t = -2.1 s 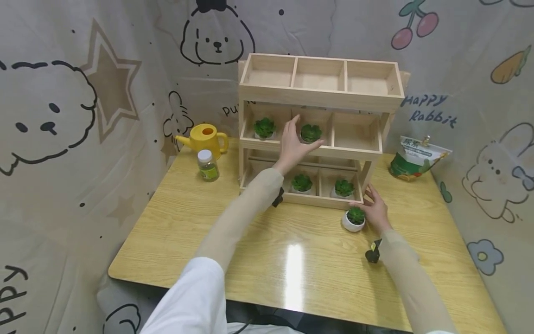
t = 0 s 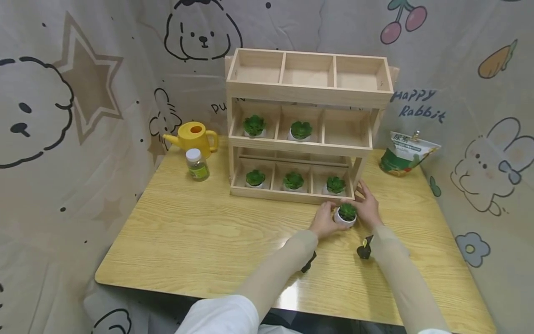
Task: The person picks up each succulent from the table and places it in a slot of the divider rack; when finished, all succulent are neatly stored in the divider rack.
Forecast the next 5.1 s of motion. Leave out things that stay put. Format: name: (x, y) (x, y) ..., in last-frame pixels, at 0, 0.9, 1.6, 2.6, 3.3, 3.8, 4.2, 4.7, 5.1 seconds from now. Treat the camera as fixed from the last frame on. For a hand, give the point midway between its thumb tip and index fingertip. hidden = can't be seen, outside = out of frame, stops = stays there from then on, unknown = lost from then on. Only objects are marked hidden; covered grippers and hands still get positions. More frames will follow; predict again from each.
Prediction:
small green succulent in white pot: (346, 215) (346, 215) (340, 215) (349, 185) (348, 153) (347, 139) (346, 135) (349, 133) (351, 133)
left hand: (341, 215) (342, 215) (339, 215) (347, 185) (346, 154) (345, 141) (344, 137) stops

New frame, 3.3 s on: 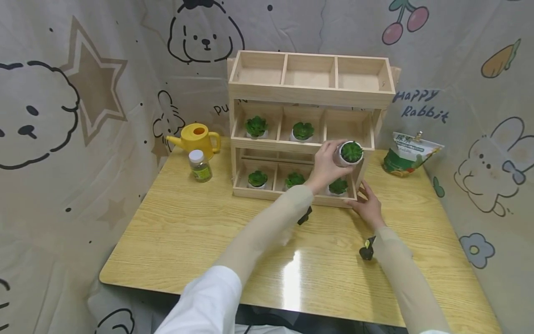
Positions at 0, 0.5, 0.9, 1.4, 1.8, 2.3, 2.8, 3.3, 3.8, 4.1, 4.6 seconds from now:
small green succulent in white pot: (350, 153) (349, 139) (348, 135) (351, 134) (352, 133) (354, 132) (353, 132) (353, 132) (351, 135) stops
left hand: (347, 155) (346, 141) (346, 137) (348, 135) (349, 135) (350, 135) (348, 136) (348, 136) (346, 140) (347, 138) (345, 133)

